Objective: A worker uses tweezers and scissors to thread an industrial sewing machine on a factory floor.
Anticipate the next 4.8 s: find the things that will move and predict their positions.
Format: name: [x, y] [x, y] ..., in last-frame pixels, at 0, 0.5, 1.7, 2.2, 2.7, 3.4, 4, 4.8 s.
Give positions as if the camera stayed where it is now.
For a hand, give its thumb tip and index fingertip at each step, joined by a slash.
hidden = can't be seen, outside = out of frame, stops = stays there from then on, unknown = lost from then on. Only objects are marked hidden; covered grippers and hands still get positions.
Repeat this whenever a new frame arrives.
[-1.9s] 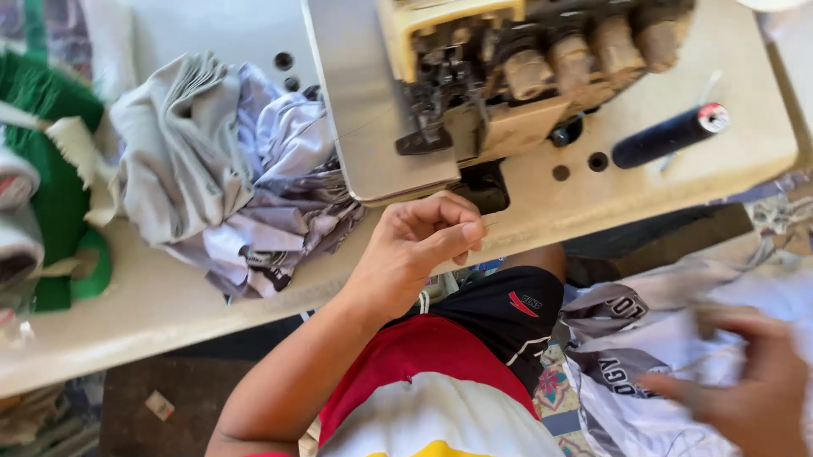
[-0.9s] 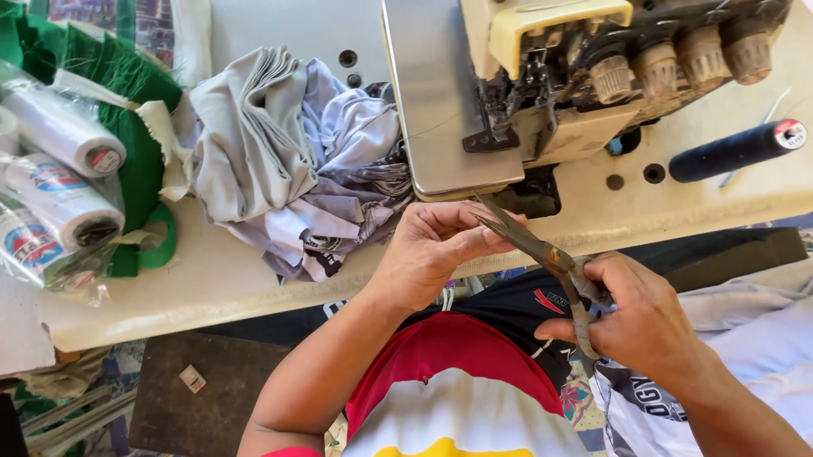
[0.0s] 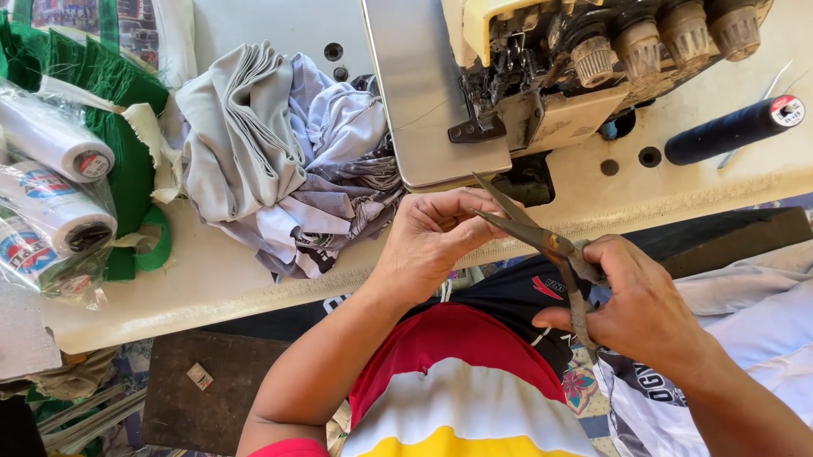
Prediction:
large metal scissors: [556, 248] [558, 246] [573, 266] hidden hidden hidden hidden hidden
long steel tweezers: [755, 114] [755, 114] [755, 114] [755, 114] outside outside outside [515, 345]
thin dark sewing thread: [495, 216] [496, 206] [461, 189] hidden hidden hidden hidden [475, 206]
left hand: [500, 224]/[504, 224] [495, 212]/[507, 209] [460, 194]/[495, 196] [384, 131]/[410, 126] [364, 141]/[385, 127] [405, 191]/[423, 184] [439, 206]/[456, 203] [479, 212]/[502, 213]
right hand: [543, 322]/[589, 265] [543, 328]/[583, 275] [580, 366]/[574, 307] unknown

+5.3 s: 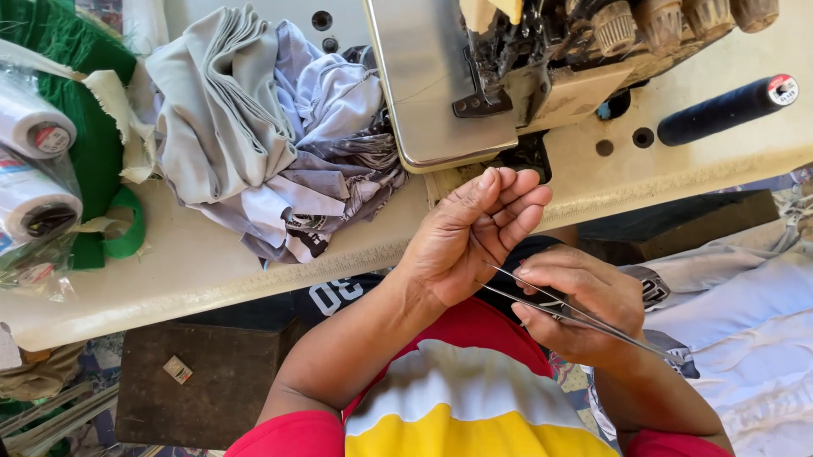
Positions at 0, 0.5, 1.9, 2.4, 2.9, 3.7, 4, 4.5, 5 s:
long steel tweezers: [574, 314] [571, 274] [542, 296] [539, 301] [553, 218] [526, 141] [527, 135] stops
thin dark sewing thread: [490, 171] [492, 173] [464, 196] [474, 208] [502, 118] [494, 65] stops
left hand: [492, 180]/[513, 176] [489, 181]/[507, 172] [448, 196]/[456, 195] [464, 194]/[477, 196] [391, 200]/[395, 184] [393, 213]/[399, 206] stops
right hand: [516, 298]/[525, 274] [540, 242]/[560, 237] [503, 249]/[517, 242] [501, 251]/[512, 245] [531, 156]/[536, 160] [514, 90]/[517, 99] stops

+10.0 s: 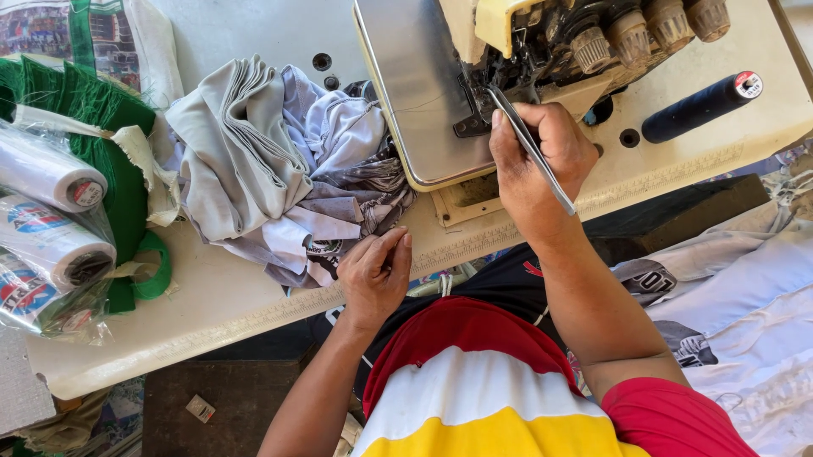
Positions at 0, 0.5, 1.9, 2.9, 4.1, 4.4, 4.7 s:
left hand: [404, 234]/[408, 224] [403, 234]/[407, 225] [402, 235]/[407, 226] [401, 234]/[405, 225] [401, 236]/[405, 226] [401, 236]/[405, 227] [424, 246]/[426, 238]

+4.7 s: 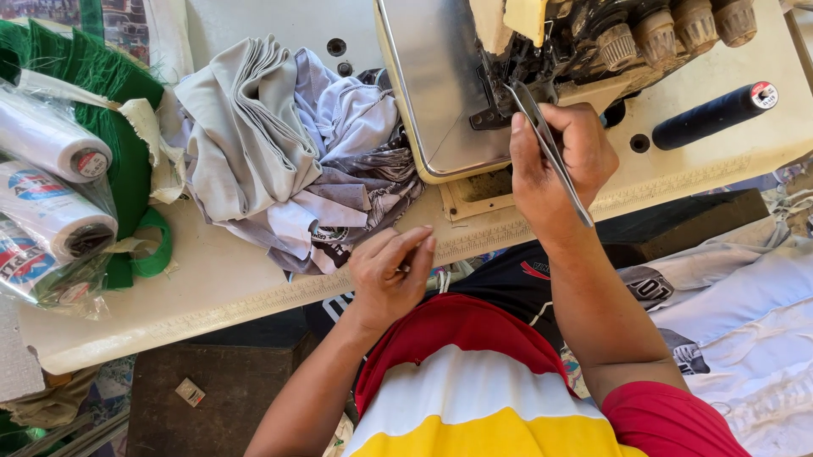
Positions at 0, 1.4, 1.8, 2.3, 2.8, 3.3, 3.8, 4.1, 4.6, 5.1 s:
long steel tweezers: [551, 152] [399, 96] [412, 94] [424, 102] [429, 106] [420, 107] [415, 101] [393, 107] [382, 112] [400, 108]
thin dark sewing thread: hidden hidden hidden hidden hidden hidden hidden [529, 89] [540, 90] [549, 106]
left hand: [433, 237]/[435, 229] [434, 90]/[434, 85] [442, 80]/[447, 79] [444, 100]/[456, 91] [461, 99]/[465, 99] [443, 100]/[455, 103] [430, 101]/[441, 102] [412, 99]/[418, 99] [408, 103]/[410, 103] [427, 101]/[430, 97]
right hand: [527, 112]/[540, 115] [538, 128]/[554, 115] [536, 129]/[550, 120] [537, 129]/[546, 126] [536, 129]/[547, 128] [554, 105]/[551, 99] [522, 91]/[517, 90] [533, 89]/[526, 99] [543, 99]/[544, 113] [558, 111]/[560, 122]

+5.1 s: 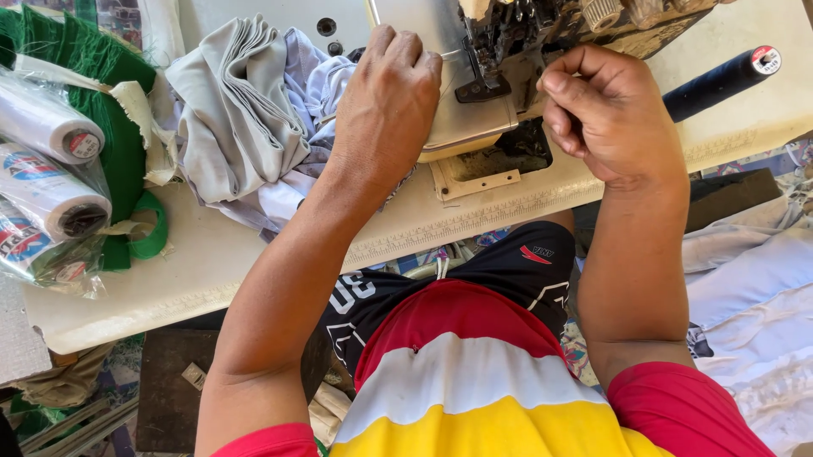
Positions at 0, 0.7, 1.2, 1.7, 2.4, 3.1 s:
long steel tweezers: [387, 84] [243, 71] [171, 47] [204, 87] [537, 184] [545, 190]
thin dark sewing thread: [539, 76] [370, 28] [335, 30] [382, 44] [419, 53] [477, 181]
left hand: [415, 76]/[417, 71] [283, 50]/[271, 40] [182, 51]/[174, 34] [207, 100]/[183, 47] [419, 159]/[385, 122] [475, 227]/[471, 234]
right hand: [547, 80]/[549, 92] [524, 113]/[506, 91] [495, 125]/[487, 78] [488, 191]/[472, 170] [501, 204]/[496, 195] [492, 185]/[486, 186]

